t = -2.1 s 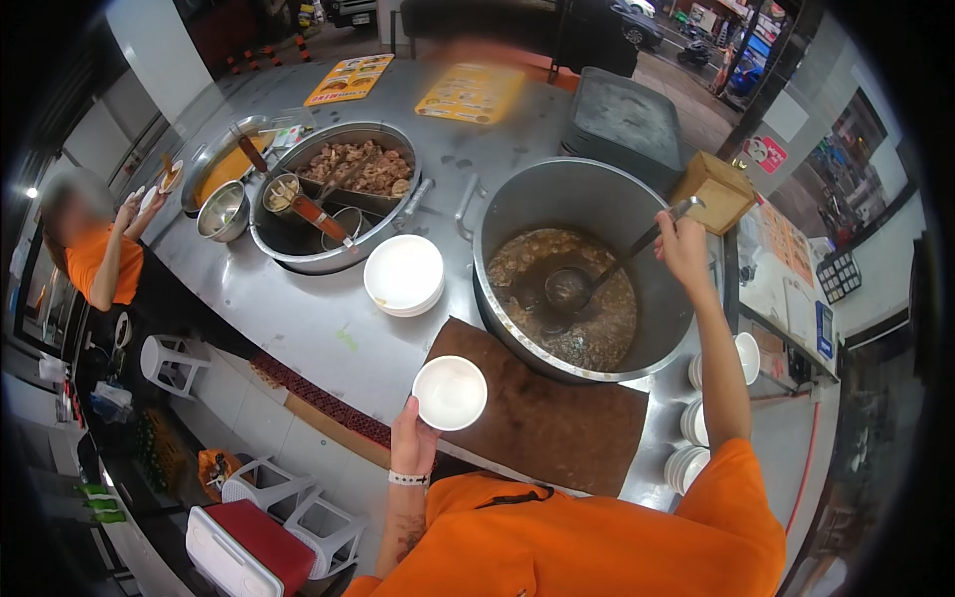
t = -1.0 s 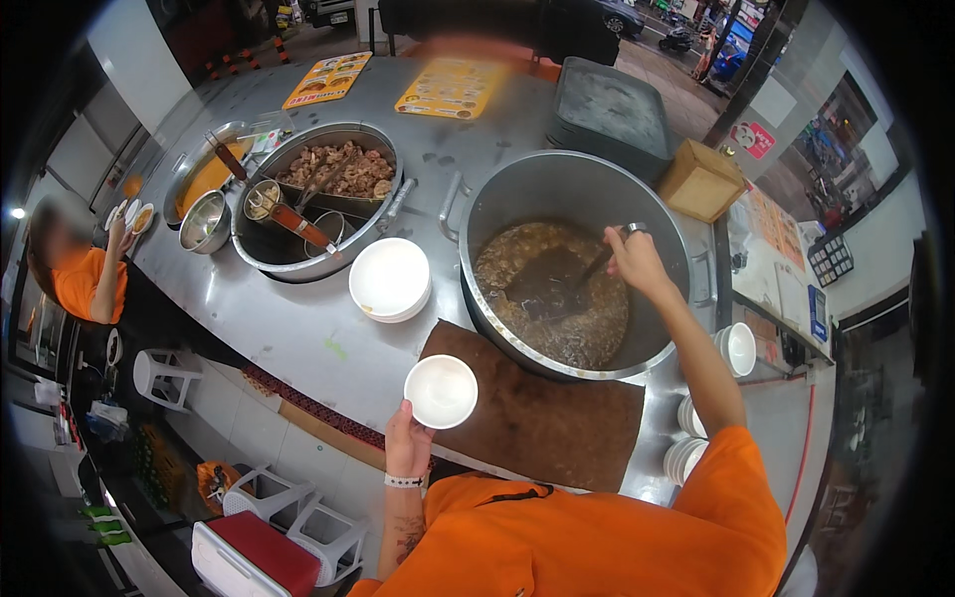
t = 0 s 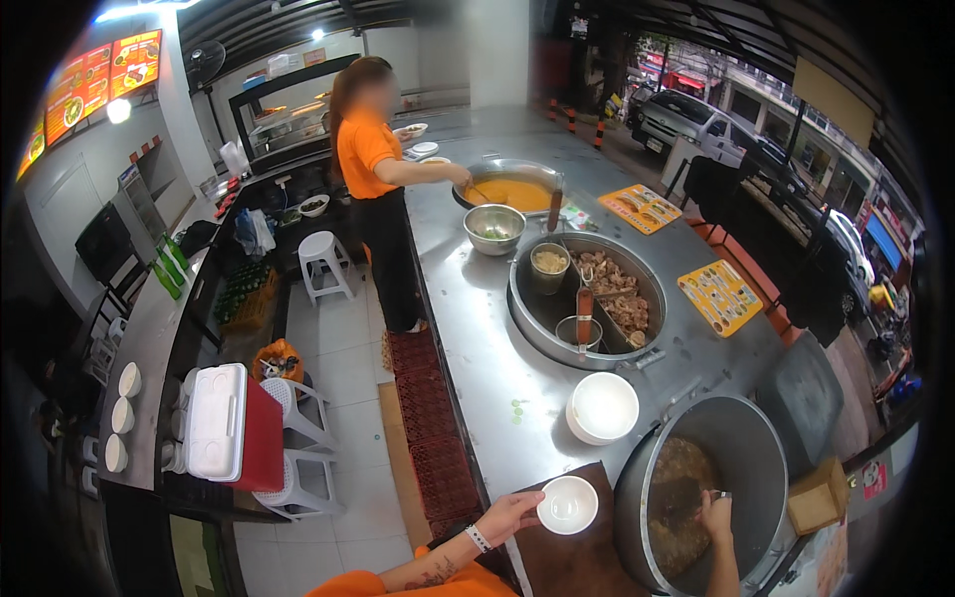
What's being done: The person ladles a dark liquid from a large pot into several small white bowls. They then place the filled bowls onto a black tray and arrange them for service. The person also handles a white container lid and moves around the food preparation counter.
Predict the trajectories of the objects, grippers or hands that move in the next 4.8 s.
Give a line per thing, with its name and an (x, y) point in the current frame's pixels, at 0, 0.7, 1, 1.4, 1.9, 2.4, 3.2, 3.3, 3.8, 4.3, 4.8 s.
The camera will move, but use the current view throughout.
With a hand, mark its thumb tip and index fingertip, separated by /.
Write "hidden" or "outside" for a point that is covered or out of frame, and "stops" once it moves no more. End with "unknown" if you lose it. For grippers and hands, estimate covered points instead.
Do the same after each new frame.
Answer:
long metal ladle: (692, 504) (695, 501) (700, 506) (712, 508) (707, 507) (710, 510) (792, 502) (799, 502) (827, 508) (826, 503) (816, 495)
small white bowl: (567, 504) (567, 509) (577, 508) (581, 504) (579, 505) (571, 512) (662, 479) (667, 479) (705, 497) (709, 492) (705, 481)
left hand: (540, 493)/(550, 496) (540, 497)/(551, 502) (550, 496)/(562, 501) (554, 493)/(565, 497) (551, 494)/(562, 497) (542, 502)/(551, 499) (636, 473)/(640, 473) (644, 472)/(647, 473) (693, 492)/(688, 493) (697, 488)/(694, 492) (692, 478)/(692, 481)
right hand: (703, 494)/(703, 499) (707, 496)/(709, 500) (728, 500)/(730, 503) (752, 496)/(746, 502) (738, 497)/(735, 502) (729, 499)/(732, 503) (847, 485)/(834, 497) (856, 486)/(843, 497) unknown

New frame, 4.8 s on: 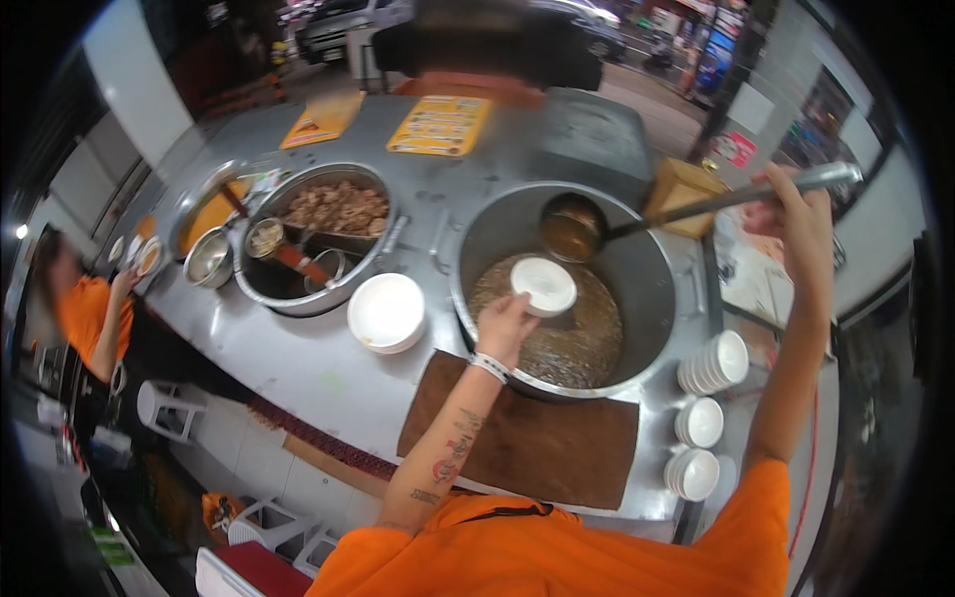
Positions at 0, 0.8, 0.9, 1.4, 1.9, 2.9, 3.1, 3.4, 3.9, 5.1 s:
long metal ladle: (671, 216) (620, 282) (615, 290) (607, 299) (596, 290) (630, 271) (673, 246) (696, 220) (700, 219) (708, 245)
small white bowl: (543, 287) (435, 408) (434, 419) (461, 430) (463, 428) (484, 350) (525, 306) (559, 299) (562, 285) (556, 267)
left hand: (526, 295)/(531, 296) (403, 426)/(419, 415) (402, 436)/(417, 425) (434, 447)/(440, 436) (433, 447)/(438, 433) (453, 367)/(456, 356) (500, 317)/(497, 312) (542, 303)/(546, 305) (543, 290)/(550, 292) (535, 272)/(543, 277)
right hand: (773, 169)/(759, 178) (653, 234)/(652, 243) (653, 238)/(651, 249) (645, 249)/(643, 257) (613, 261)/(617, 271) (675, 210)/(670, 231) (742, 175)/(734, 194) (785, 146)/(773, 165) (790, 172)/(771, 186) (778, 249)/(760, 242)

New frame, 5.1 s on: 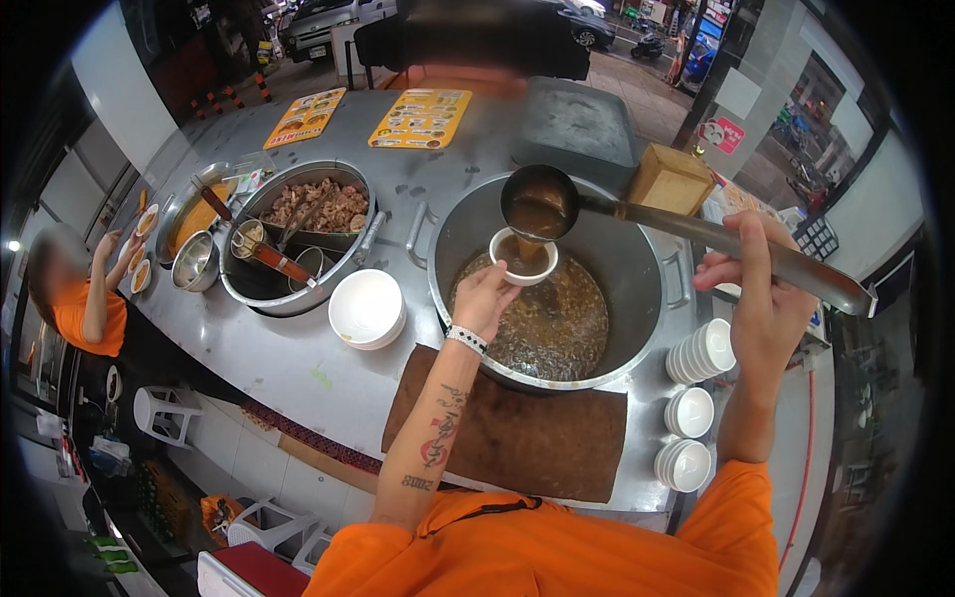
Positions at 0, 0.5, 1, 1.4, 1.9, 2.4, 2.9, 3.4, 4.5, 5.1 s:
long metal ladle: (671, 224) (670, 239) (668, 224) (632, 208) (580, 264) (571, 281) (572, 279) (574, 282) (618, 286) (583, 275)
small white bowl: (524, 255) (520, 254) (520, 257) (501, 279) (391, 374) (362, 409) (348, 398) stops
small white bowl: (688, 466) (688, 466) (688, 466) (688, 466) (688, 466) (688, 466) (688, 466) (688, 466) (708, 467) (658, 476)
left hand: (502, 262)/(512, 266) (498, 260)/(510, 265) (499, 264)/(510, 267) (466, 294)/(480, 292) (365, 396)/(378, 381) (351, 430)/(361, 416) (340, 418)/(350, 407) (338, 419)/(343, 414) (678, 457)/(671, 447) (616, 477)/(609, 466)
right hand: (751, 223)/(731, 217) (742, 257)/(726, 244) (766, 219)/(748, 220) (710, 155)/(700, 167) (599, 211)/(604, 224) (589, 228)/(593, 237) (593, 230)/(595, 237) (596, 234)/(601, 261) (633, 243)/(629, 257) (585, 250)/(587, 253)

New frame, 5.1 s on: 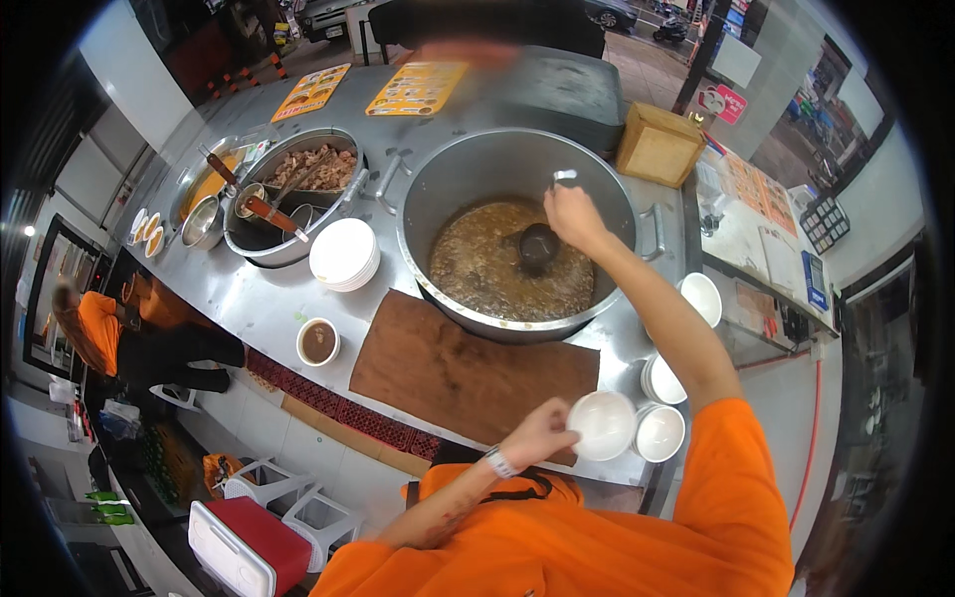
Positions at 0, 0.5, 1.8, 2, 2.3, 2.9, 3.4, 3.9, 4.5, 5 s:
long metal ladle: (549, 221) (517, 231) (517, 269) (514, 259) (505, 255) (519, 263) (521, 264) (520, 254) (533, 243) (507, 249)
small white bowl: (601, 425) (360, 375) (313, 266) (320, 260) (314, 285) (324, 283) (329, 279) (335, 282) (325, 287) (320, 288)
left hand: (576, 434)/(570, 421) (380, 412)/(386, 400) (349, 360)/(359, 345) (355, 361)/(364, 344) (372, 366)/(376, 350) (371, 372)/(374, 353) (370, 370)/(377, 353) (375, 370)/(375, 349) (364, 368)/(369, 350) (363, 373)/(367, 353)
right hand: (549, 195)/(555, 200) (523, 220)/(531, 226) (523, 275)/(522, 275) (522, 264)/(524, 263) (510, 254)/(507, 252) (533, 263)/(531, 263) (525, 264)/(526, 264) (525, 253)/(527, 255) (543, 217)/(554, 225) (510, 241)/(519, 246)

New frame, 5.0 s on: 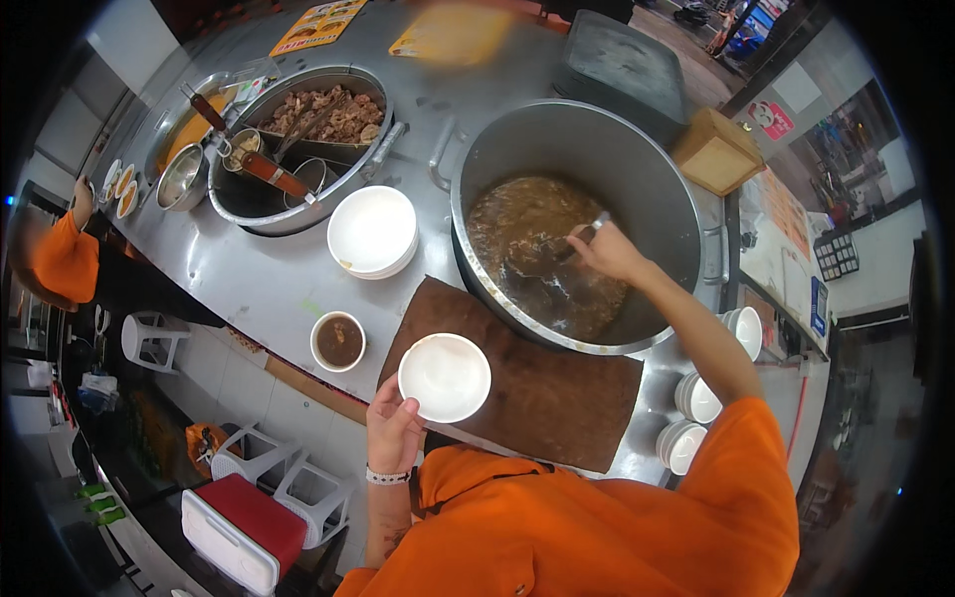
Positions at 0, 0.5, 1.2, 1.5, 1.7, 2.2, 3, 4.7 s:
long metal ladle: (567, 245) (596, 236) (722, 179) (755, 157) (762, 155) (781, 157) (793, 185) (625, 205)
small white bowl: (443, 378) (454, 372) (525, 244) (575, 239) (587, 232) (589, 209) (583, 199) (382, 319)
left hand: (415, 400)/(411, 368) (420, 394)/(417, 362) (481, 257)/(479, 248) (544, 239)/(540, 235) (560, 234)/(558, 233) (566, 213)/(564, 214) (558, 203)/(558, 206) (370, 323)/(378, 299)
right hand: (574, 238)/(578, 243) (612, 214)/(616, 220) (811, 109)/(798, 126) (850, 98)/(836, 112) (858, 109)/(843, 123) (874, 145)/(852, 144) (873, 198)/(851, 184) (680, 143)/(676, 155)

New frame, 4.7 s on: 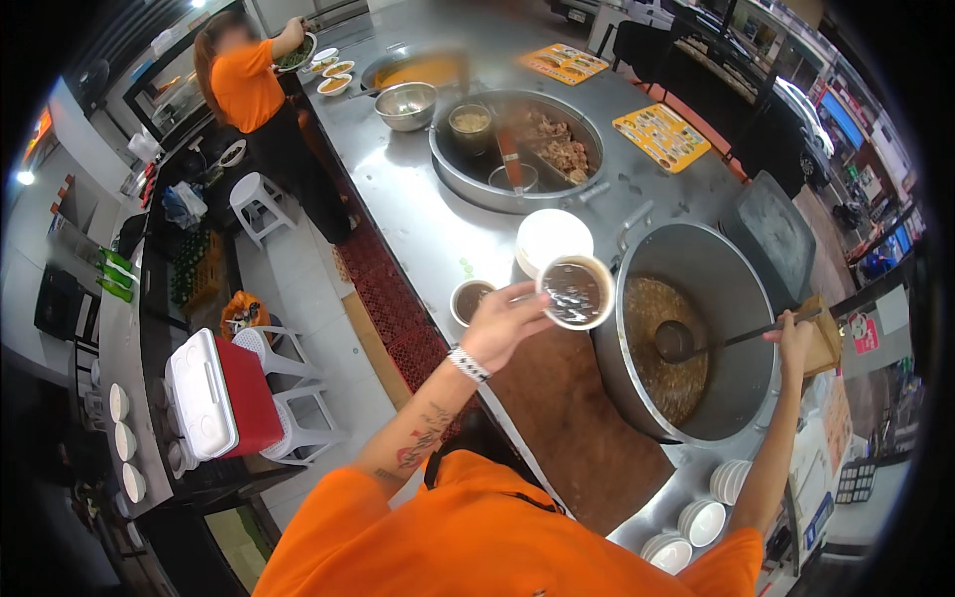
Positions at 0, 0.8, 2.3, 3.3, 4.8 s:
long metal ladle: (728, 340) (717, 364) (736, 372) (688, 329) (657, 352)
small white bowl: (575, 293) (422, 262) stops
small white bowl: (671, 555) (671, 555) (668, 560) (651, 544) (546, 408)
left hand: (549, 295)/(553, 287) (405, 273)/(414, 271) (658, 550)/(649, 545) (630, 532)/(618, 521) (519, 409)/(524, 391)
right hand: (788, 311)/(781, 320) (776, 343)/(768, 352) (765, 344)/(755, 354) (687, 321)/(686, 332) (663, 349)/(660, 351)

